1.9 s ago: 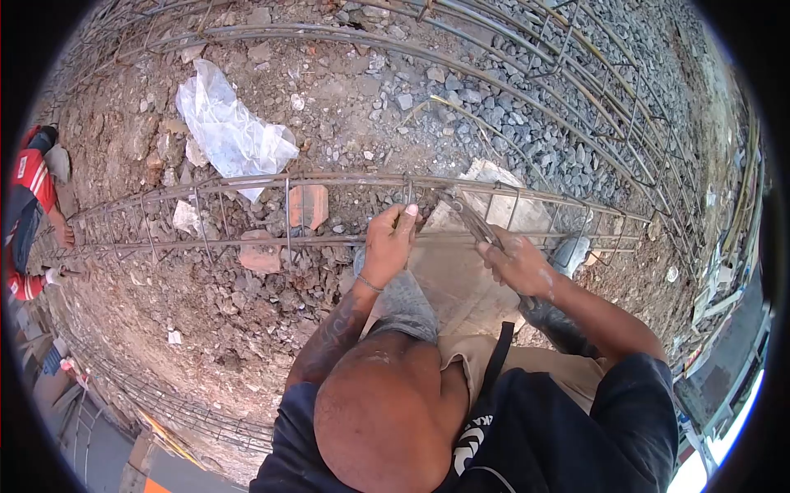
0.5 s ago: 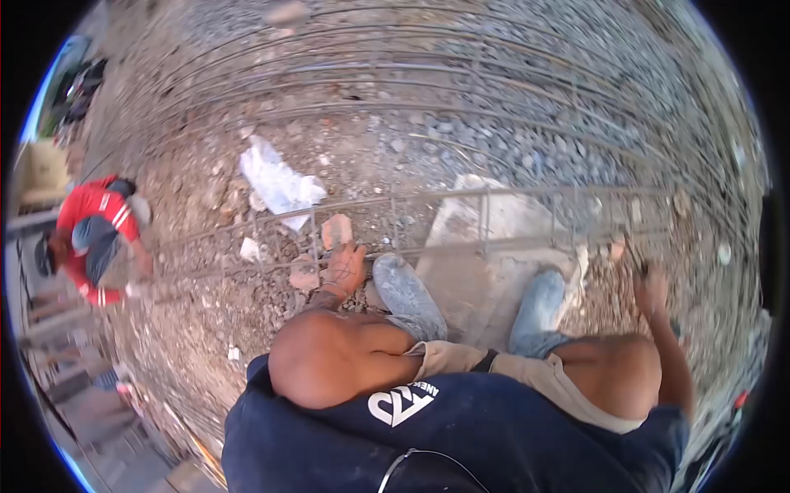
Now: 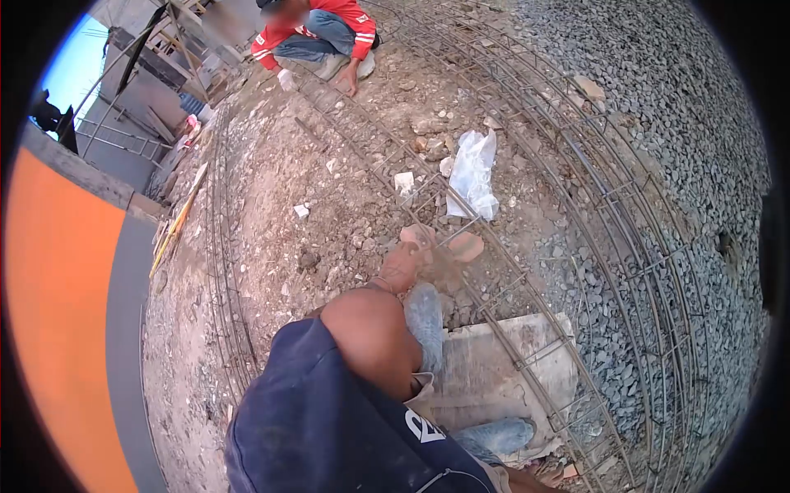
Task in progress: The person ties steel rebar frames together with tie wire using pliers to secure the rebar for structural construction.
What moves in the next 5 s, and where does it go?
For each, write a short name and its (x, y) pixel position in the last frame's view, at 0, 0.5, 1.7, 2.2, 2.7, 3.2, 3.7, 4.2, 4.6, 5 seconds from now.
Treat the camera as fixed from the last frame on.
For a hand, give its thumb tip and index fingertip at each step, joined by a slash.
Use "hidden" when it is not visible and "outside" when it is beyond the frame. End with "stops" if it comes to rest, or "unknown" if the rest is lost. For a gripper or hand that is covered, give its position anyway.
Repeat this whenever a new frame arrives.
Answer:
steel tie-wire pliers: hidden hidden hidden hidden (536, 471) (542, 479) (569, 459) (556, 468) (555, 471) (553, 458)
long narrow rebar cage: (451, 253) (471, 261) (489, 306) (513, 304) (526, 319) (532, 326) stops
left hand: (418, 269)/(424, 259) (495, 262)/(501, 246) (451, 299)/(460, 282) (466, 287)/(465, 275) (500, 301)/(514, 290) (563, 468)/(554, 463) (584, 457)/(572, 464) (575, 460)/(568, 466) (571, 460)/(560, 465) (600, 399)/(612, 373)
right hand: (596, 409)/(613, 405) (570, 385)/(591, 367) (554, 411)/(565, 411) (573, 398)/(588, 395) (518, 484)/(532, 487) (543, 486)/(545, 483) (573, 479)/(575, 472) (559, 477)/(562, 472) (541, 480)/(537, 485) (557, 469)/(565, 469)

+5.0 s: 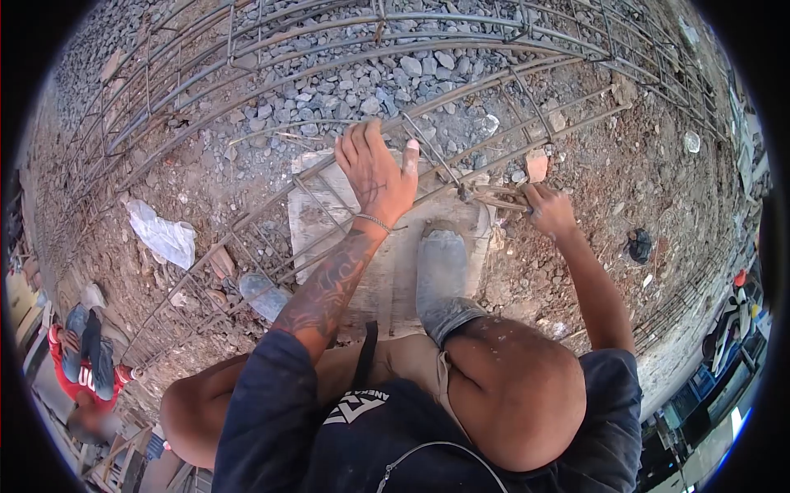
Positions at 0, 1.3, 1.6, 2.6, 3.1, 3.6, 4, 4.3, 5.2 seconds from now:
steel tie-wire pliers: (504, 197) (498, 219) (508, 193) (488, 229) (505, 186) (504, 206) (495, 230) (493, 209) (466, 240)
left hand: (414, 143)/(375, 118) (413, 148)/(383, 119) (413, 150)/(382, 120) (485, 217)/(473, 217) (507, 160)/(518, 170) (510, 210)/(507, 221) (509, 214)/(511, 224) (492, 220)/(491, 225) (479, 213)/(473, 227)
right hand: (523, 195)/(529, 184) (510, 235)/(527, 244) (543, 201)/(551, 195) (496, 248)/(509, 271) (529, 200)/(542, 207) (517, 227)/(525, 229) (498, 251)/(506, 266) (511, 223)/(518, 229) (440, 272)/(441, 291)

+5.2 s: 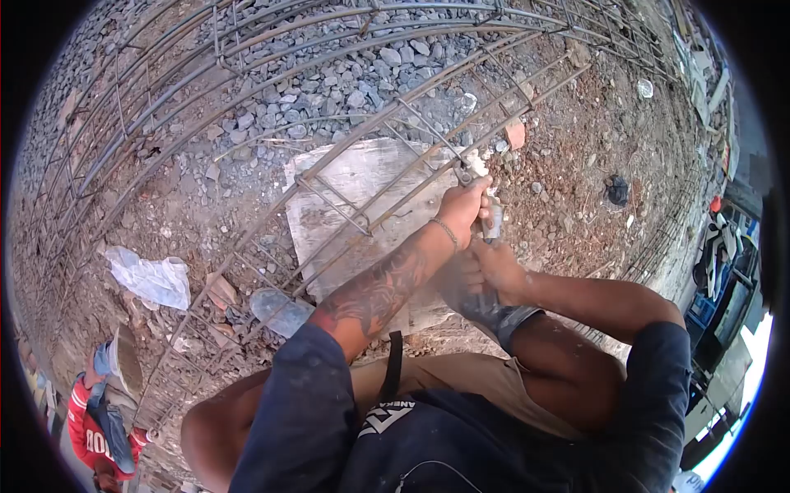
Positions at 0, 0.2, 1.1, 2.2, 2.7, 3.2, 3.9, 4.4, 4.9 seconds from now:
steel tie-wire pliers: (479, 207) (451, 205) (493, 161) (497, 186) (496, 207) (495, 205) (500, 209) (481, 186) (486, 184)
left hand: (486, 179)/(481, 194) (478, 294)/(458, 228) (445, 176)/(445, 156) (432, 156)/(437, 161) (452, 154)/(448, 137) (450, 164)/(457, 157) (449, 160)/(443, 151) (437, 152)/(435, 159) (440, 146)/(446, 150)
right hand: (462, 242)/(466, 260) (442, 230)/(446, 240) (535, 163)/(533, 160) (489, 186)/(495, 175) (456, 158)/(450, 166) (456, 160)/(451, 165) (461, 163)/(462, 157) (453, 140)/(453, 143) (457, 163)/(465, 149)

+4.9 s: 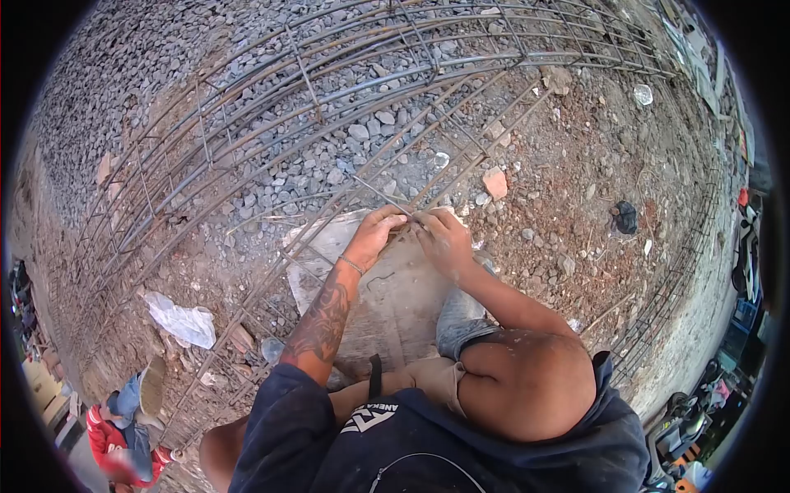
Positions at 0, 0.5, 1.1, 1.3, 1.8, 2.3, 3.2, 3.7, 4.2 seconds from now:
steel tie-wire pliers: (444, 246) (460, 249) (518, 208) (519, 205) (535, 192) (512, 187) (497, 207) (510, 200) (470, 199)
left hand: (401, 214)/(410, 216) (384, 209)/(374, 208) (516, 184)/(507, 189) (521, 170)/(518, 183) (524, 149)/(524, 163) (522, 176)/(500, 177) (458, 180)/(429, 142) (455, 179)/(429, 145) (438, 169)/(424, 148)
right hand: (415, 230)/(419, 216) (467, 271)/(477, 245) (529, 203)/(528, 206) (528, 189)/(530, 197) (536, 173)/(540, 176) (524, 212)/(537, 222) (499, 236)/(500, 244) (510, 216)/(516, 236) (461, 208)/(447, 224)

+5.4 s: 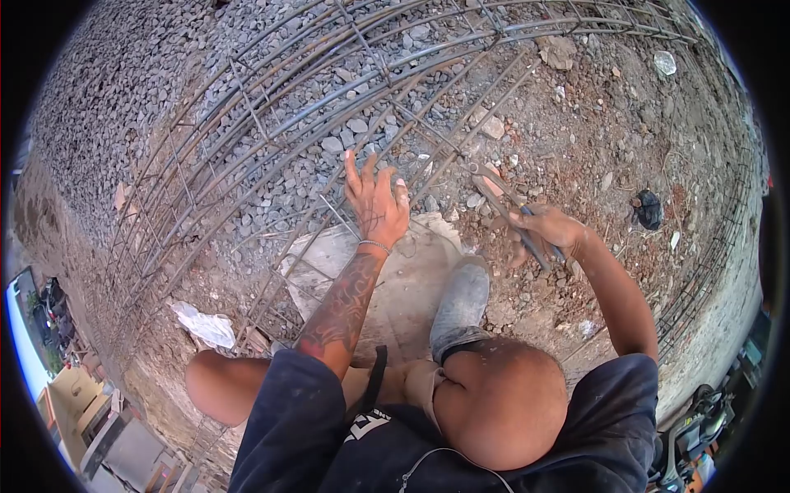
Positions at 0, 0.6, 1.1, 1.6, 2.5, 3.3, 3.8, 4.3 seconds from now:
steel tie-wire pliers: (516, 218) (441, 200) (493, 231) (517, 203) (507, 230) (552, 264) (506, 239) (502, 233)
left hand: (398, 186)/(395, 173) (393, 180)/(388, 164) (404, 187)/(393, 182) (408, 194)/(399, 190) (406, 196)/(398, 190) (461, 187)/(463, 176) (470, 176)/(474, 168) (467, 170)/(470, 163)
right hand: (508, 216)/(498, 228) (422, 217)/(423, 223) (499, 232)/(507, 249) (520, 243)/(528, 253) (513, 268)/(511, 267) (547, 286)/(549, 271) (501, 269)/(504, 245) (501, 260)/(506, 243)

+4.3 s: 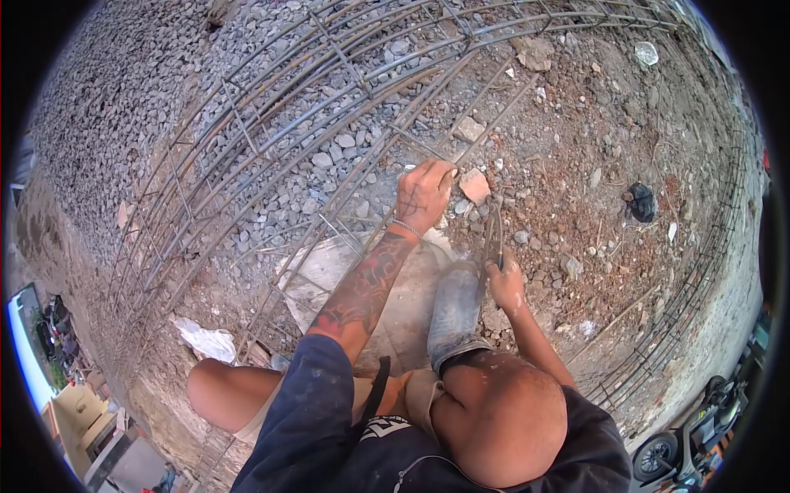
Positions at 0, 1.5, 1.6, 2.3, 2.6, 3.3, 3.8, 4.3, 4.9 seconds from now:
steel tie-wire pliers: (492, 237) (471, 257) (471, 257) (480, 257) (496, 249) (195, 296) (211, 225) (176, 293) (171, 276)
long narrow rebar cage: (286, 301) (310, 312) (304, 314) (310, 308) (307, 311) (294, 321) (294, 321) (305, 332) (311, 333)
left hand: (449, 175)/(450, 168) (443, 202)/(433, 201) (444, 214)/(435, 207) (378, 256)/(359, 249) (332, 259)/(315, 234) (206, 258)/(207, 248) (243, 196)/(261, 192) (329, 259)/(327, 263) (334, 246)/(332, 239)
right hand: (492, 264)/(497, 247) (476, 150)/(476, 146) (456, 126)/(460, 119) (490, 267)/(505, 254) (541, 251)/(544, 237) (232, 242)/(256, 237) (216, 213)/(229, 197) (169, 202)/(198, 199) (218, 221)/(248, 210)

